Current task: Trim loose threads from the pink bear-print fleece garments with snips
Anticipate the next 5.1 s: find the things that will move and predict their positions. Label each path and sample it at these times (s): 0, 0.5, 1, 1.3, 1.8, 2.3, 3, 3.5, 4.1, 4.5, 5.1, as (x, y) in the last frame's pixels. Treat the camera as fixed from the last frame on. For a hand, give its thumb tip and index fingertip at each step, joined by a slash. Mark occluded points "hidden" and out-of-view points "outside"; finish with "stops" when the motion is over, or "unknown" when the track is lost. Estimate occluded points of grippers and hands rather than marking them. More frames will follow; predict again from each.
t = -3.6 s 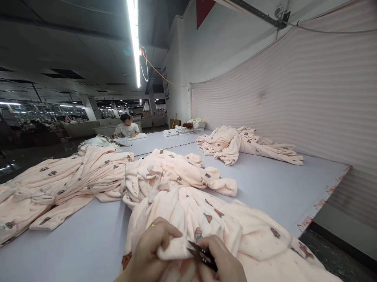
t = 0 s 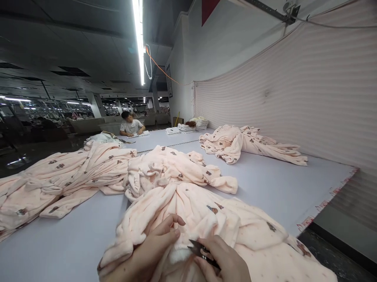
black thread snips: (203, 253) (207, 243) (227, 228) (231, 228) (219, 240) (219, 249) (215, 247) (212, 231) (205, 234) (227, 213) (239, 220)
pink bear-print fleece garment: (203, 231) (203, 235) (203, 231) (203, 228) (200, 226) (200, 226) (200, 227) (201, 222) (200, 223) (202, 225) (206, 224)
left hand: (182, 230)/(182, 227) (176, 217)/(176, 209) (203, 223)/(203, 221) (187, 217)/(189, 216) (188, 244)/(191, 250) (185, 244)/(187, 255) (184, 246)/(185, 258) (189, 220)/(187, 220) (190, 220)/(192, 207) (214, 228)/(214, 220) (192, 232)/(188, 234)
right hand: (198, 251)/(196, 243) (200, 239)/(198, 237) (226, 227)/(221, 228) (224, 225)/(224, 224) (225, 246)/(214, 237) (211, 248)/(207, 245) (210, 245)/(204, 244) (206, 234)/(204, 221) (206, 235)/(201, 226) (235, 216)/(227, 220) (235, 221)/(233, 222)

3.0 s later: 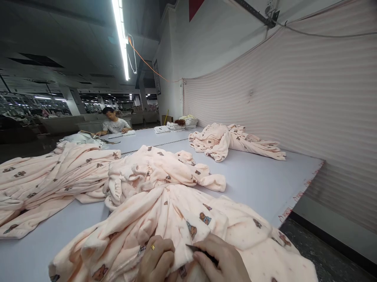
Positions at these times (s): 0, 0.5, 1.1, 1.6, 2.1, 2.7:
black thread snips: (203, 254) (200, 238) (192, 241) (215, 216) (227, 222) (213, 239)
pink bear-print fleece garment: (187, 233) (188, 229) (187, 230) (189, 231) (194, 230) (191, 226)
left hand: (170, 258)/(171, 271) (175, 229)/(173, 228) (176, 229)/(179, 212) (202, 233)/(203, 224) (179, 241)/(174, 242) (193, 231)/(195, 240)
right hand: (198, 253)/(191, 252) (193, 242)/(191, 227) (194, 242)/(188, 232) (223, 219)/(216, 223) (224, 222)/(221, 224) (208, 241)/(203, 233)

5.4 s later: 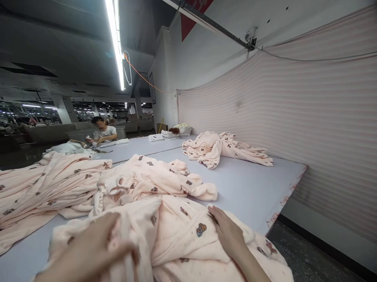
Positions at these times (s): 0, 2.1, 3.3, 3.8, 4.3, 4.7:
black thread snips: hidden (167, 255) hidden (171, 244) (174, 246) (168, 237)
pink bear-print fleece garment: (174, 239) (168, 234) (164, 232) stops
left hand: (126, 236)/(125, 222) (146, 271)/(152, 262) (139, 264)/(142, 253) unknown
right hand: (219, 219)/(210, 208) (172, 258)/(164, 245) unknown

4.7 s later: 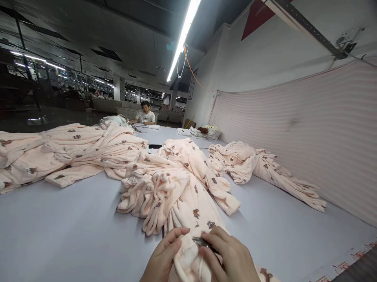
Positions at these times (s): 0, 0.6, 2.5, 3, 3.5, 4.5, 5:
black thread snips: (204, 244) (215, 244) (217, 264) (210, 257) (220, 255) outside outside
pink bear-print fleece garment: (200, 235) (202, 237) (209, 247) (209, 247) (209, 243) (217, 260) (215, 263)
left hand: (182, 238)/(188, 231) (190, 237)/(196, 224) unknown
right hand: (207, 247)/(200, 238) (213, 246)/(206, 237) (215, 268)/(207, 262) (215, 267)/(206, 260) (219, 255)/(213, 249) outside outside

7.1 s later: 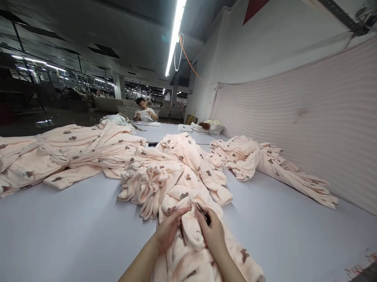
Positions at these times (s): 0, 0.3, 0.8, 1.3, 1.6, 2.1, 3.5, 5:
black thread snips: (204, 214) (181, 266) (199, 254) (193, 254) (189, 257) (198, 251) (193, 249) (199, 244)
pink bear-print fleece garment: (197, 239) (201, 237) (196, 236) (197, 237) (197, 237) (196, 237) (194, 230) (197, 228)
left hand: (181, 207)/(191, 207) (164, 217)/(170, 214) (176, 253)/(177, 251) (177, 253)/(177, 248) (176, 253)/(177, 247) (183, 258)/(181, 245) (188, 255)/(188, 241) (181, 228)/(191, 219)
right hand: (201, 214)/(199, 212) (196, 267)/(184, 258) (202, 260)/(194, 254) (194, 258)/(188, 248) (191, 261)/(185, 253) (196, 251)/(191, 247) (199, 248)/(197, 248) (199, 244)/(196, 239)

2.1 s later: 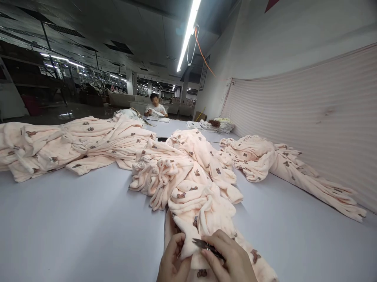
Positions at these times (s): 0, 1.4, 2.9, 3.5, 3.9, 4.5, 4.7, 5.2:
black thread snips: (207, 248) (202, 245) (209, 241) (212, 241) (216, 241) (220, 240) (216, 253) (208, 250)
pink bear-print fleece garment: (206, 233) (204, 226) (207, 225) (209, 229) (217, 246) (207, 237) stops
left hand: (192, 252)/(191, 240) (196, 251)/(197, 237) (191, 223)/(201, 215) (195, 225)/(205, 218) (207, 206)/(212, 201) unknown
right hand: (206, 248)/(200, 243) (208, 245)/(207, 245) (209, 241)/(205, 236) (212, 239)/(208, 233) unknown

